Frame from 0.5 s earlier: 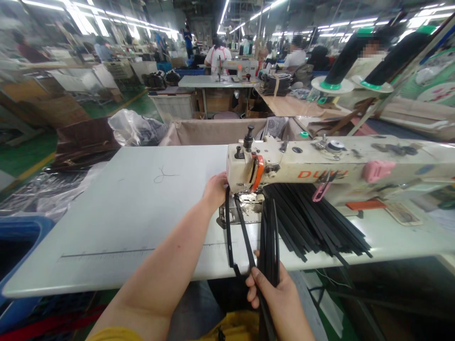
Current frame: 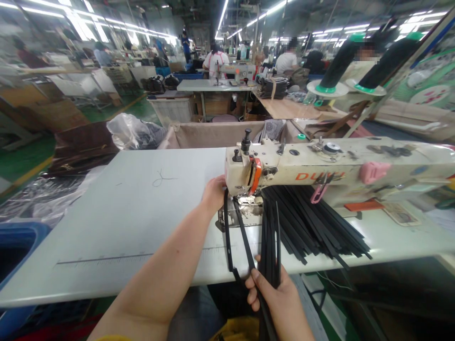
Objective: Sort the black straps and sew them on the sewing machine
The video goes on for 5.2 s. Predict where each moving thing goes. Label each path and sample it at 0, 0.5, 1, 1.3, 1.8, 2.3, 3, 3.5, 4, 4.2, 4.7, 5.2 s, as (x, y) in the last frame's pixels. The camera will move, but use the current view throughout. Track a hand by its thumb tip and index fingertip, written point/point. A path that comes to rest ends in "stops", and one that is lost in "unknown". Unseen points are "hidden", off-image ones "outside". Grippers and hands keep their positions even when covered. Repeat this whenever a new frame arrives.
long black strap: (227, 229) (227, 231) (226, 233) (227, 234) (227, 237) (226, 232) (223, 233) (222, 232) (222, 234) (221, 234) (232, 238) (232, 236)
bunch of black straps: (269, 262) (270, 262) (271, 265) (271, 270) (270, 275) (272, 275) (268, 273) (266, 267) (266, 266) (267, 267) (269, 274) (269, 279)
right hand: (250, 264)/(256, 259) (252, 264)/(257, 259) (254, 262)/(258, 259) (258, 268)/(256, 273) (265, 281)/(259, 283) (263, 282)/(264, 284) (254, 279)/(260, 281) (251, 267)/(257, 271) (251, 265)/(256, 270) (252, 266)/(257, 270) (260, 277)/(257, 286) (264, 288)/(256, 287)

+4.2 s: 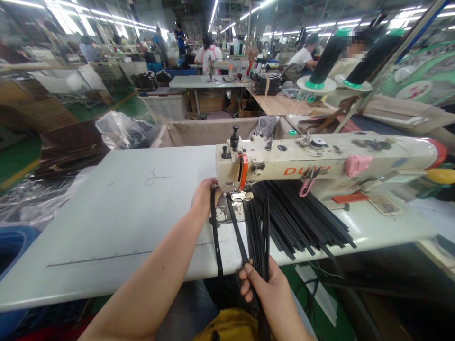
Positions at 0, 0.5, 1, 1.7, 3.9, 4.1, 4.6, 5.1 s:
long black strap: (215, 230) (226, 233) (225, 231) (222, 226) (216, 221) (217, 221) (219, 223) (221, 224)
bunch of black straps: (258, 259) (260, 265) (260, 270) (264, 267) (259, 259) (259, 260) (259, 272) (261, 272)
left hand: (221, 186)/(221, 186) (231, 224)/(232, 206) (229, 221)/(231, 207) (231, 221)/(231, 206) (222, 190)/(228, 189) (227, 209)/(230, 202) (228, 219)/(231, 206) (229, 218)/(232, 206)
right hand: (243, 259)/(249, 263) (251, 268)/(249, 277) (254, 278)/(249, 278) (250, 276)/(255, 275) (242, 258)/(249, 260) (248, 258)/(249, 261) (250, 283)/(250, 291) (255, 278)/(250, 278)

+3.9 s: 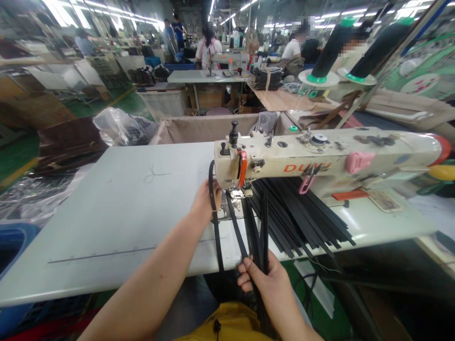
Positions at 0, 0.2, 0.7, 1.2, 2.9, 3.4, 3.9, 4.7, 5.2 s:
bunch of black straps: (258, 256) (258, 256) (258, 268) (259, 268) (256, 259) (255, 255) (254, 257) (257, 266) (259, 267)
left hand: (222, 187)/(228, 186) (226, 206)/(230, 199) (228, 216)/(230, 203) (228, 215)/(231, 203) unknown
right hand: (242, 255)/(248, 257) (247, 255)/(248, 258) (249, 279)/(249, 286) (254, 275)/(249, 274) (242, 261)/(249, 264) (241, 256)/(249, 260) (241, 257)/(249, 260) (250, 273)/(244, 276) (250, 271)/(249, 273)

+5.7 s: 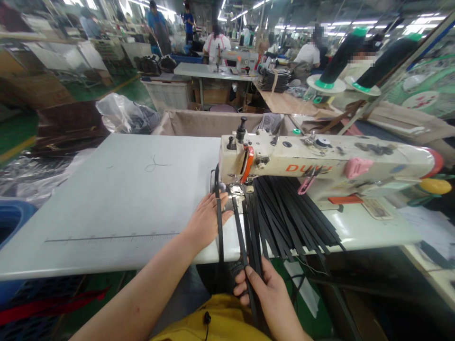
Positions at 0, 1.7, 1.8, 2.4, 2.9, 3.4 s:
bunch of black straps: (254, 258) (250, 248) (249, 248) (251, 259) stops
right hand: (246, 263)/(245, 264) (238, 246)/(245, 251) (238, 247)/(245, 251) (245, 260)/(241, 265) (247, 269)/(241, 272) (247, 266)/(242, 269)

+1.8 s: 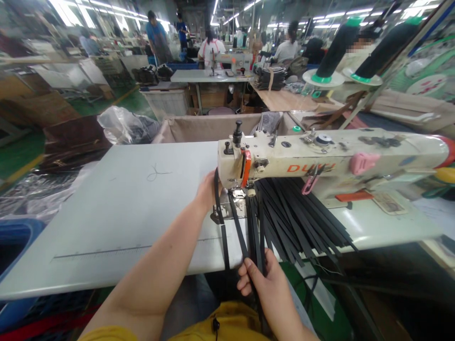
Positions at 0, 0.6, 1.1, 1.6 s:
bunch of black straps: (255, 254) (258, 266) stops
left hand: (224, 180)/(227, 178) (232, 218)/(233, 204) stops
right hand: (244, 254)/(251, 257) (251, 268)/(248, 273) (254, 276)/(248, 280) (254, 273)/(250, 276)

